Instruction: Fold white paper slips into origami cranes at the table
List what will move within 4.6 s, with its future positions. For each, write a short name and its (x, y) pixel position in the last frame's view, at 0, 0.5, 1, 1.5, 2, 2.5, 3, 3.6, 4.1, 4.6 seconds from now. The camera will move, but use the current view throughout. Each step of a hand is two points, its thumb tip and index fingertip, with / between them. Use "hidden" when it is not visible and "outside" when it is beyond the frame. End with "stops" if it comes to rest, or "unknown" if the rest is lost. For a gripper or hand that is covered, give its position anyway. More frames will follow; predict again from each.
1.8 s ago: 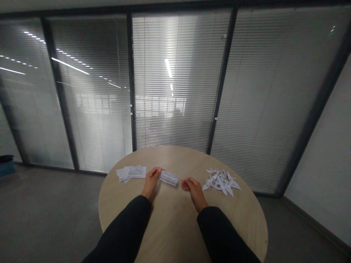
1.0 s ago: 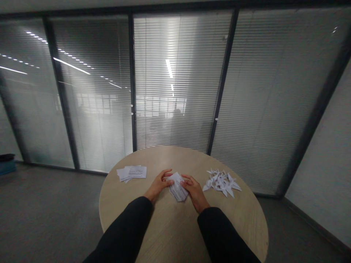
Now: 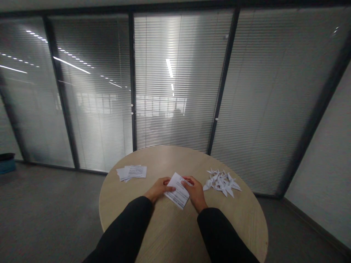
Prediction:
white printed paper slip: (177, 191) (174, 191) (171, 189) (168, 189) (167, 189) (167, 189) (170, 194) stops
left hand: (177, 190)/(177, 184) (173, 179)/(175, 182) (168, 175)/(171, 182) (167, 174)/(169, 180) (168, 173)/(170, 177) (168, 176)/(166, 180) (172, 181)/(169, 184) (174, 184)/(171, 185) (174, 183)/(173, 182) (175, 184)/(170, 185)
right hand: (181, 181)/(182, 179) (180, 183)/(181, 179) (180, 183)/(176, 180) (175, 188)/(170, 185) (175, 188)/(169, 185) (176, 188)/(171, 181) (176, 184)/(172, 188) (173, 188)/(174, 193) (173, 189)/(174, 193) (172, 191)/(174, 193)

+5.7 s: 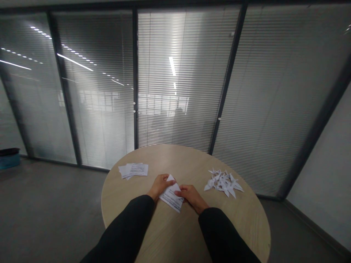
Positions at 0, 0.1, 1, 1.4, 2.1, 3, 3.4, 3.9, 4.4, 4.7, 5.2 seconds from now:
left hand: (176, 182)/(172, 183) (176, 181)/(173, 183) (177, 181)/(172, 183) (177, 181)/(173, 183) (177, 179)/(176, 183) (175, 175)/(176, 182) (174, 175)/(174, 183) (174, 175)/(175, 182) (173, 175)/(173, 182) (175, 175)/(174, 182) (177, 178)/(175, 183)

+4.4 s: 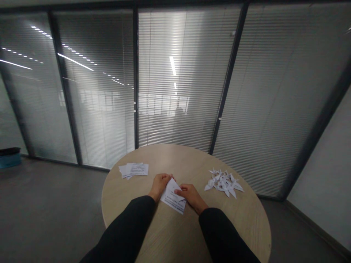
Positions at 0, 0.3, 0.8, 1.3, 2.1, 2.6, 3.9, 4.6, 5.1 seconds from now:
left hand: (173, 175)/(174, 182) (175, 175)/(175, 182) (177, 178)/(175, 183) (176, 178)/(174, 183) (175, 177)/(173, 182) (175, 176)/(173, 180) (175, 177)/(175, 180) (171, 173)/(171, 171) (169, 170)/(172, 174)

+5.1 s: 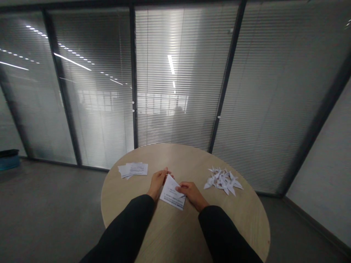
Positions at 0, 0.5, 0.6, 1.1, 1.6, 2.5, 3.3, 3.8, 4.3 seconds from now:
left hand: (168, 169)/(171, 173) (172, 173)/(171, 179) (171, 172)/(170, 180) (176, 177)/(172, 181) (174, 174)/(171, 183) (177, 183)/(174, 184) (177, 184)/(175, 184) (176, 182)/(174, 183) (175, 181)/(172, 181)

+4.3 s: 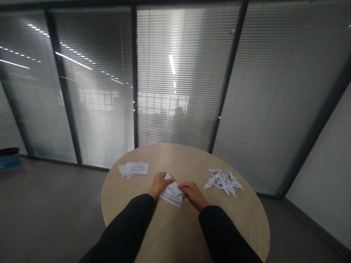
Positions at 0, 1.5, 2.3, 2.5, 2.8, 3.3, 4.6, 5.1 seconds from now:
white printed paper slip: (172, 192) (171, 188) (179, 191) (178, 188) (174, 178) (175, 178) (177, 177) (178, 178)
left hand: (176, 180)/(173, 180) (171, 174)/(172, 176) (176, 182)/(176, 185) (174, 179)/(176, 183) (169, 173)/(171, 175) (169, 174)/(173, 173) (172, 175)/(176, 176) (172, 175)/(176, 176)
right hand: (178, 186)/(176, 190) (179, 184)/(177, 181) (184, 178)/(182, 179) (186, 178)/(188, 168) (186, 187)/(178, 175) (176, 190)/(172, 184) (180, 184)/(182, 185) (181, 183)/(183, 185)

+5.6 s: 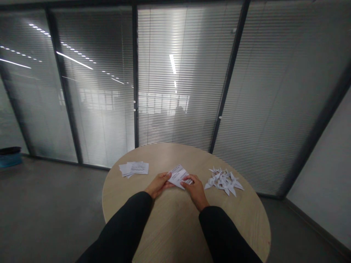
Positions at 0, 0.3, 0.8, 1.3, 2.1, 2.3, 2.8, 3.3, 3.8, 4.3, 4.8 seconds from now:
white printed paper slip: (179, 177) (181, 178) (180, 178) (179, 177) (179, 181) (180, 183) (180, 185) stops
left hand: (173, 174)/(176, 175) (172, 174)/(176, 175) (172, 173)/(174, 173) (177, 180)/(172, 169) (177, 179)/(173, 172) (178, 182)/(174, 173) (178, 179)/(175, 177) (178, 179)/(176, 177) (178, 181)/(176, 177) (178, 181)/(176, 178) (180, 183)/(178, 180)
right hand: (182, 182)/(184, 180) (183, 182)/(188, 168) (181, 182)/(186, 170) (182, 180)/(187, 171) (178, 183)/(182, 177) (177, 185)/(180, 178) stops

